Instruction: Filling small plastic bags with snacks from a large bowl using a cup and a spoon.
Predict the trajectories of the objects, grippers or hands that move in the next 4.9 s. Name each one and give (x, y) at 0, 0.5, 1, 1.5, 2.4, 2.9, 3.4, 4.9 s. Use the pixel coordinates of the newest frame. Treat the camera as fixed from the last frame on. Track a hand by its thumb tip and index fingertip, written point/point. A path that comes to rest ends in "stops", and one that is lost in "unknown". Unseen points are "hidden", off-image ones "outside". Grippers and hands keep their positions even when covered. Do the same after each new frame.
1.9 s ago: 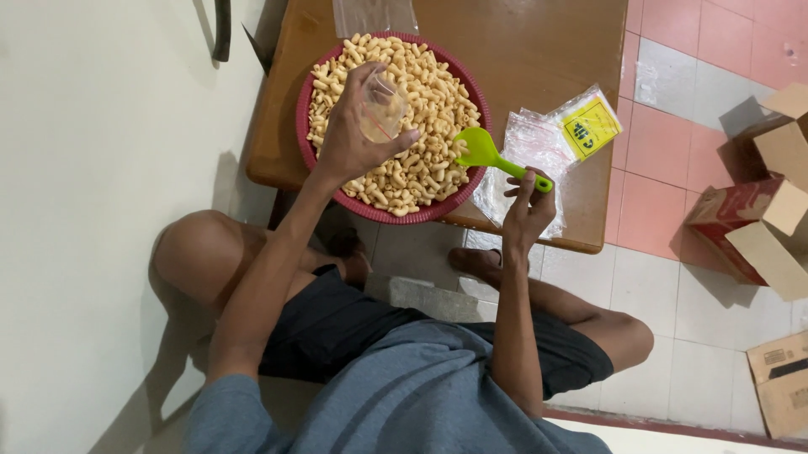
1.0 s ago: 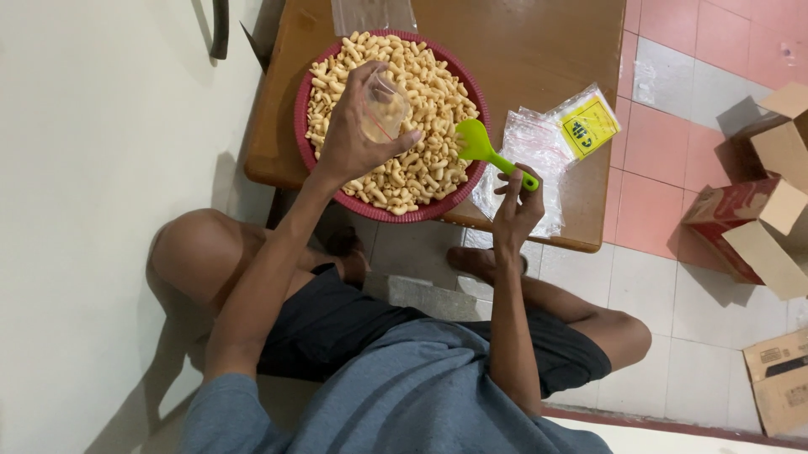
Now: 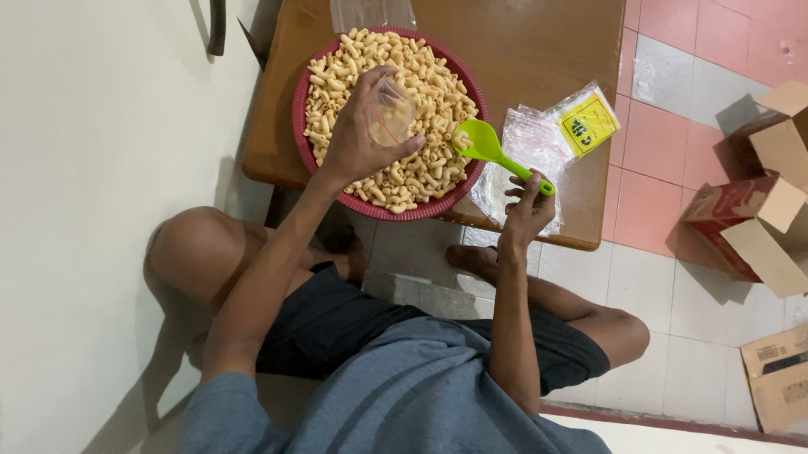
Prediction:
small clear zip bag with snacks: (390, 111) (401, 120) (388, 109) (376, 99) (371, 96) (368, 97) (369, 94) (360, 70)
green plastic spoon: (496, 153) (495, 120) (507, 107) (490, 115) (472, 129) stops
left hand: (425, 139)/(393, 72) (432, 148)/(398, 84) (423, 129)/(385, 69) (413, 118)/(375, 60) (411, 115)/(368, 54) (408, 115)/(368, 55) (407, 110)/(368, 48) (403, 92)/(359, 25)
right hand: (538, 176)/(530, 171) (549, 163)/(541, 150) (557, 152)/(556, 139) (515, 144)/(519, 137) (475, 204)/(489, 197) (438, 199)/(458, 190) (442, 192)/(461, 180) (439, 198)/(453, 185)

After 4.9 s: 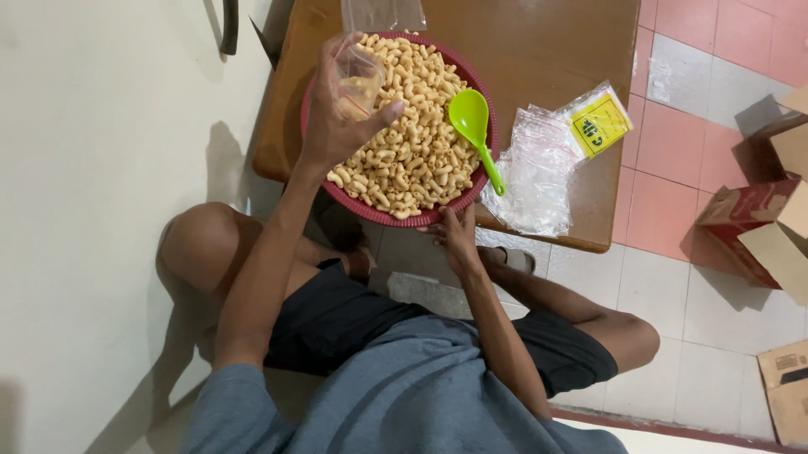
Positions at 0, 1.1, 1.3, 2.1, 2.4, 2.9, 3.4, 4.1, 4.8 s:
small clear zip bag with snacks: (359, 82) (368, 64) (369, 66) (363, 53) (362, 56) (358, 54) (361, 55) (359, 54) (365, 75)
left hand: (401, 104)/(358, 38) (409, 87)/(369, 18) (410, 90)/(367, 19) (404, 77)/(361, 5) (405, 81)/(362, 10) (402, 78)/(357, 5) (405, 79)/(359, 6) (401, 79)/(355, 5) (405, 99)/(365, 29)
right hand: (440, 205)/(454, 191) (435, 206)/(453, 190) (431, 197)/(446, 183) (436, 209)/(454, 193) (437, 206)/(450, 189) (435, 203)/(448, 187) (439, 210)/(454, 195) (464, 219)/(459, 234) (413, 32)/(414, 19)

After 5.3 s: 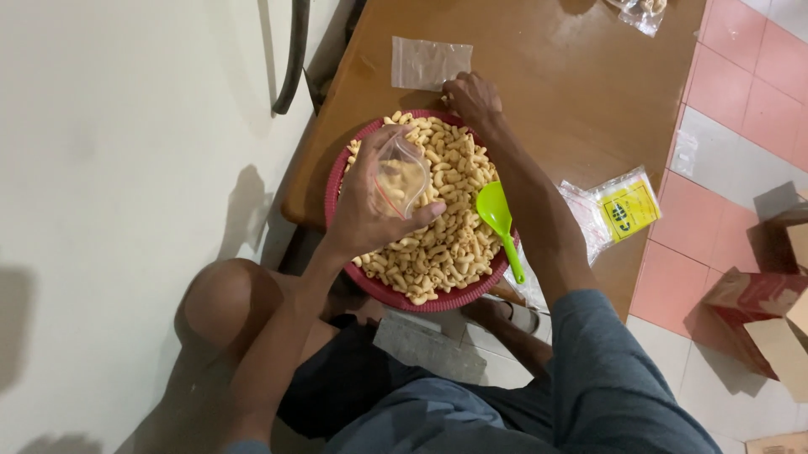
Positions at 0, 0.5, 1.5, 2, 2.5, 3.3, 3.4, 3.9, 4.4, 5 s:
small clear zip bag with snacks: (400, 177) (396, 172) (383, 172) (385, 171) (394, 166) (409, 177) (411, 171) (406, 169) stops
green plastic spoon: (502, 231) (502, 231) (502, 231) (502, 231) (502, 231) (502, 231) (502, 231) (515, 235) (528, 253) (517, 261)
left hand: (439, 208)/(405, 131) (435, 202)/(400, 128) (433, 205)/(386, 120) (436, 204)/(387, 118) (437, 198)/(401, 123) (450, 209)/(423, 135) (451, 205)/(426, 130) (446, 199)/(420, 128) (445, 195)/(412, 120) (443, 195)/(414, 123)
right hand: (446, 99)/(448, 95) (453, 96)/(456, 96) (449, 109)/(462, 99) (460, 107)/(464, 106) (453, 135)/(447, 121) (500, 254)/(526, 224) (504, 254)/(525, 224) (520, 254)/(526, 240) (537, 247)/(543, 236) (522, 253)/(527, 244)

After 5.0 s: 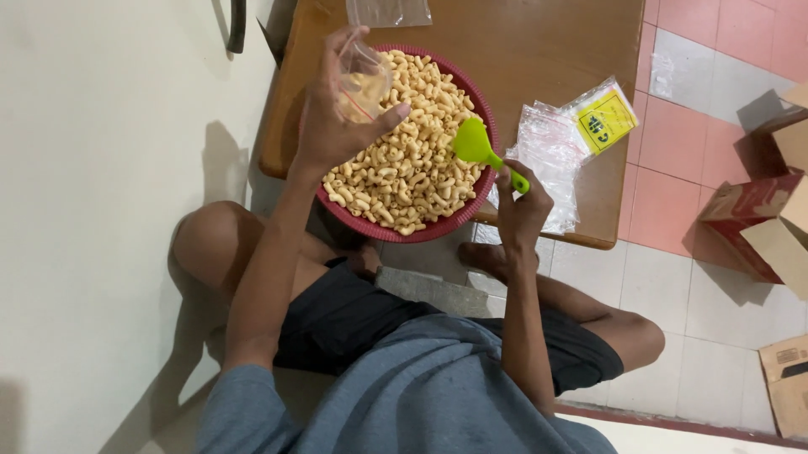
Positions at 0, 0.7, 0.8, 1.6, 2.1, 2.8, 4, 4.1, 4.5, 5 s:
small clear zip bag with snacks: (362, 81) (375, 87) (374, 89) (389, 97) (403, 106) (383, 88) (380, 89) (378, 88) (382, 91) (395, 100)
green plastic spoon: (487, 154) (490, 154) (493, 155) (500, 151) (514, 125) (492, 117) (479, 120) (481, 124) (486, 132) (499, 147)
left hand: (407, 106)/(365, 32) (415, 114)/(373, 40) (415, 114)/(373, 40) (424, 124)/(390, 54) (437, 133)/(401, 65) (422, 106)/(379, 44) (421, 110)/(382, 45) (419, 109)/(379, 45) (421, 115)/(383, 45) (431, 127)/(393, 57)
right hand: (501, 170)/(505, 161) (524, 169)/(515, 165) (530, 172)/(519, 169) (540, 173)/(529, 168) (572, 160)/(561, 149) (511, 151)/(520, 132) (510, 132)/(506, 125) (516, 132)/(509, 129) (525, 140)/(515, 137) (540, 162)/(529, 158)

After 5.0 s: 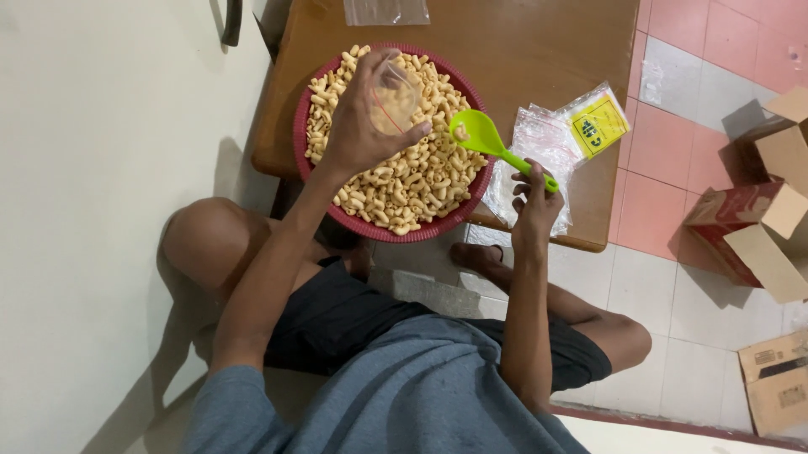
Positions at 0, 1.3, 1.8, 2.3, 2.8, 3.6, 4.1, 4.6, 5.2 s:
small clear zip bag with snacks: (394, 100) (393, 95) (392, 94) (391, 94) (392, 93) (396, 96) (396, 96) (405, 103) (410, 106)
green plastic spoon: (499, 149) (498, 132) (492, 120) (486, 122) (492, 131) (500, 156) (497, 159) (513, 149) (485, 130)
left hand: (430, 127)/(393, 56) (429, 119)/(391, 54) (427, 118)/(391, 51) (428, 117)/(393, 53) (428, 119)/(392, 52) (432, 126)/(396, 58) (431, 124)/(395, 54) (438, 130)/(405, 65) (440, 133)/(410, 68)
right hand: (536, 165)/(525, 161) (504, 154)/(509, 140) (496, 138)/(499, 125) (500, 135)/(501, 128) (520, 141)/(515, 136) (530, 172)/(523, 167) (532, 175)/(525, 170) (553, 174)/(543, 165) (494, 185)/(509, 166)

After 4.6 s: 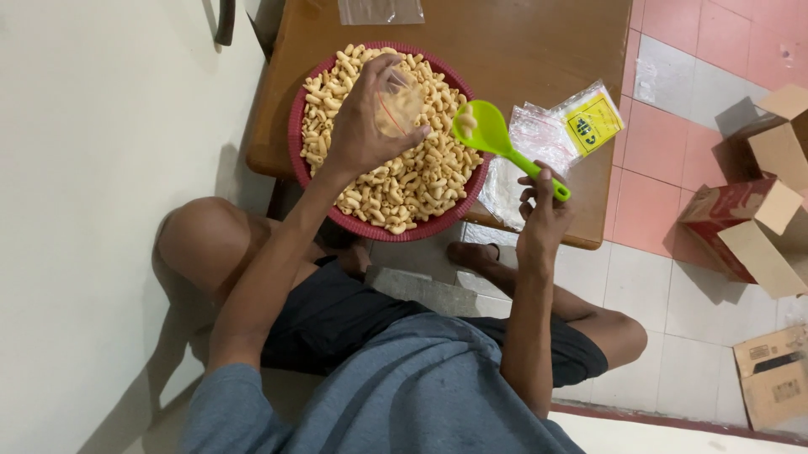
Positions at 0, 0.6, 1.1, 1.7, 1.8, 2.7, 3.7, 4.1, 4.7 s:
small clear zip bag with snacks: (398, 102) (402, 105) (387, 89) (382, 87) (380, 87) (379, 85) (381, 89) stops
green plastic spoon: (506, 148) (477, 129) (491, 175) (487, 168) (489, 166) (480, 160) (478, 161) (478, 163) (472, 153)
left hand: (431, 130)/(397, 64) (433, 132)/(402, 68) (423, 116)/(383, 51) (420, 111)/(382, 46) (418, 109)/(380, 45) (417, 108)/(380, 44) (419, 114)/(384, 48) stops
right hand: (545, 172)/(536, 164) (487, 184)/(502, 165) (512, 180)/(516, 175) (520, 176)/(512, 173) (522, 178)/(515, 174) (504, 179)/(500, 171) (509, 180)/(500, 173) (511, 179)/(501, 173) (497, 179)/(494, 167)

